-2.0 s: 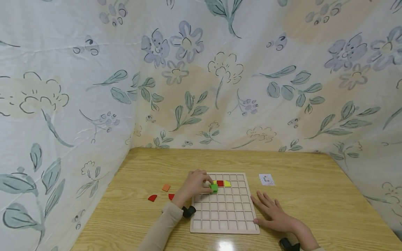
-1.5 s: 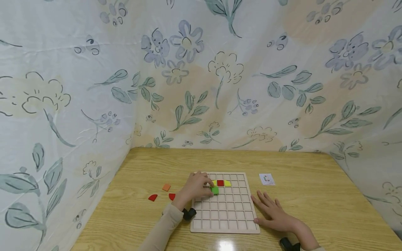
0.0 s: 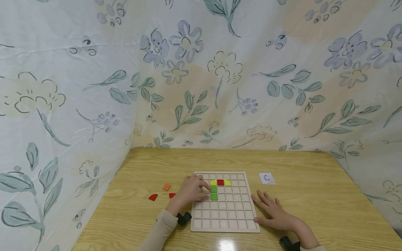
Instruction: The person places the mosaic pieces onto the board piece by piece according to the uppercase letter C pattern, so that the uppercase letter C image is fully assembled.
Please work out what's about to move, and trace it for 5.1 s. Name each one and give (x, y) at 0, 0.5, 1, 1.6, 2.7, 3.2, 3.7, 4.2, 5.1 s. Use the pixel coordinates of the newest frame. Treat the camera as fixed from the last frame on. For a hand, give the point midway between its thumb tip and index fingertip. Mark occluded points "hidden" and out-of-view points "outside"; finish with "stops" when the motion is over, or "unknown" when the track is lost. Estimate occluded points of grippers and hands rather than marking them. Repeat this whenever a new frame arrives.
red quarter-circle tile: (154, 197) (154, 197) (154, 197) hidden (154, 197) (156, 199) (156, 200) (157, 200) (172, 195)
left hand: (211, 195) (202, 194) (188, 193) (168, 193) (153, 196) (157, 200) (159, 201) (158, 201) (172, 197)

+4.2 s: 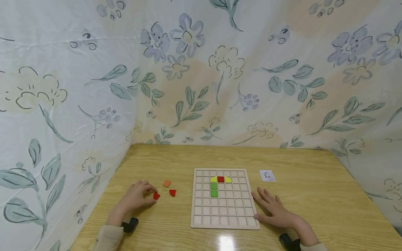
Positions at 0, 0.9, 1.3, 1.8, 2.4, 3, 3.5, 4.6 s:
red quarter-circle tile: (156, 197) (172, 192) (178, 192) (187, 194) (199, 195) (209, 198) (213, 199) (215, 201)
left hand: (158, 198) (172, 194) (179, 194) (189, 196) (201, 198) (211, 201) stops

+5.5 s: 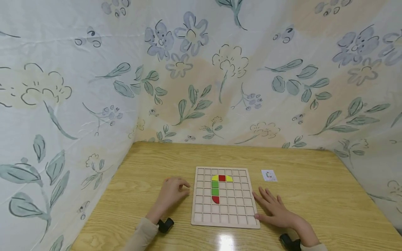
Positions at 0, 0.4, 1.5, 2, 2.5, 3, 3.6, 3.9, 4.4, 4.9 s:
orange square tile: (169, 182) (169, 182) (168, 182) (169, 181) (169, 182) (177, 183) (191, 184) (195, 185) (203, 189) (212, 194)
left hand: (191, 191) (178, 186) (167, 182) (169, 182) (171, 184) (178, 184) (191, 186) (195, 187) (205, 191) (213, 196)

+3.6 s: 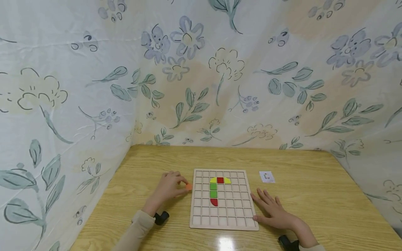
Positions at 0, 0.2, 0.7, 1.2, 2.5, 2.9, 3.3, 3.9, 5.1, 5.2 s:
orange square tile: (189, 186) (193, 187) (202, 191) (211, 197) (221, 203) stops
left hand: (189, 189) (194, 190) (203, 193) (211, 198) (222, 206) (219, 203) (211, 199) (196, 196) (174, 195) (174, 195)

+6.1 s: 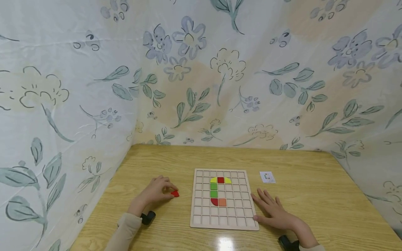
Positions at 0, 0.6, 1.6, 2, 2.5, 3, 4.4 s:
red quarter-circle tile: (175, 194) (186, 194) (205, 196) (210, 198) (217, 201) (222, 201) (228, 203)
left hand: (177, 195) (188, 196) (206, 199) (212, 201) (218, 204) (223, 204) (228, 204)

